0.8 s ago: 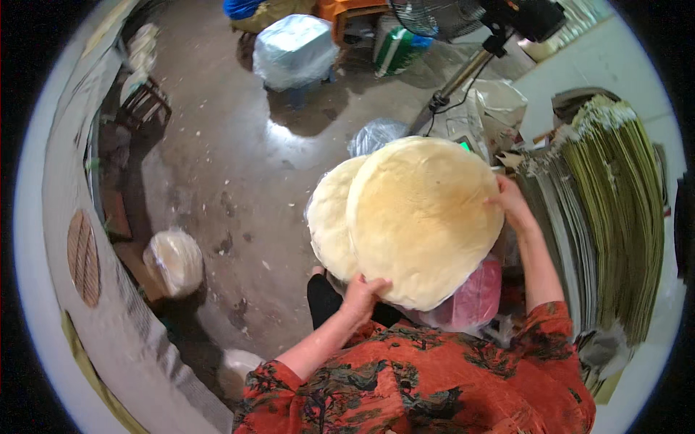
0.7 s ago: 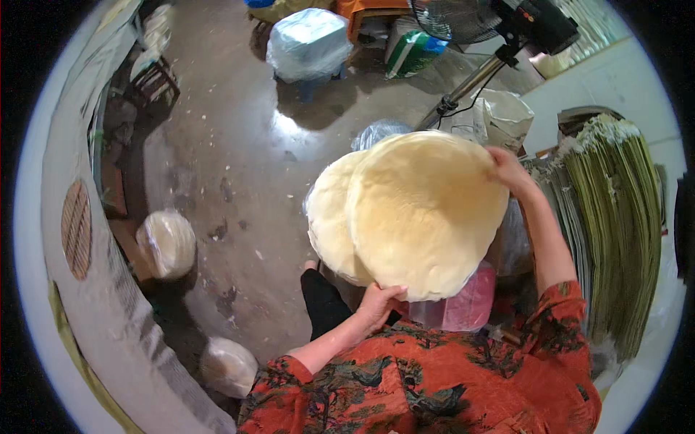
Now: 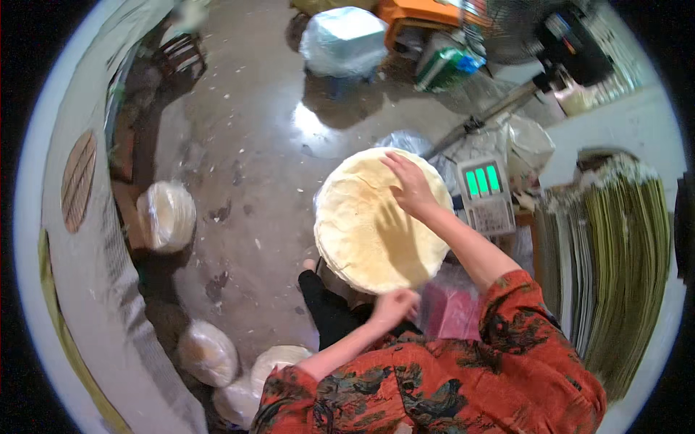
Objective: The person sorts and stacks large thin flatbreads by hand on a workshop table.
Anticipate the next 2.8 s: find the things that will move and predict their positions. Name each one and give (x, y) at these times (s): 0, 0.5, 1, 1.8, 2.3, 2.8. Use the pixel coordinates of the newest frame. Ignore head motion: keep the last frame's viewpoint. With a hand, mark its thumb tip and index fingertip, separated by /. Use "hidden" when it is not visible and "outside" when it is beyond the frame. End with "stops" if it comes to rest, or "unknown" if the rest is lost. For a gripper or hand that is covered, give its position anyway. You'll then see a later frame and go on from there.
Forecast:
left hand: (414, 297)/(416, 302) (317, 227)/(316, 228) (347, 241)/(338, 201) (302, 227)/(291, 198) (209, 314)/(205, 309) (84, 219)/(90, 213)
right hand: (394, 183)/(387, 162) (446, 244)/(432, 242) (410, 269)/(447, 263) (481, 271)/(479, 270) (418, 281)/(417, 281) (343, 332)/(346, 331)

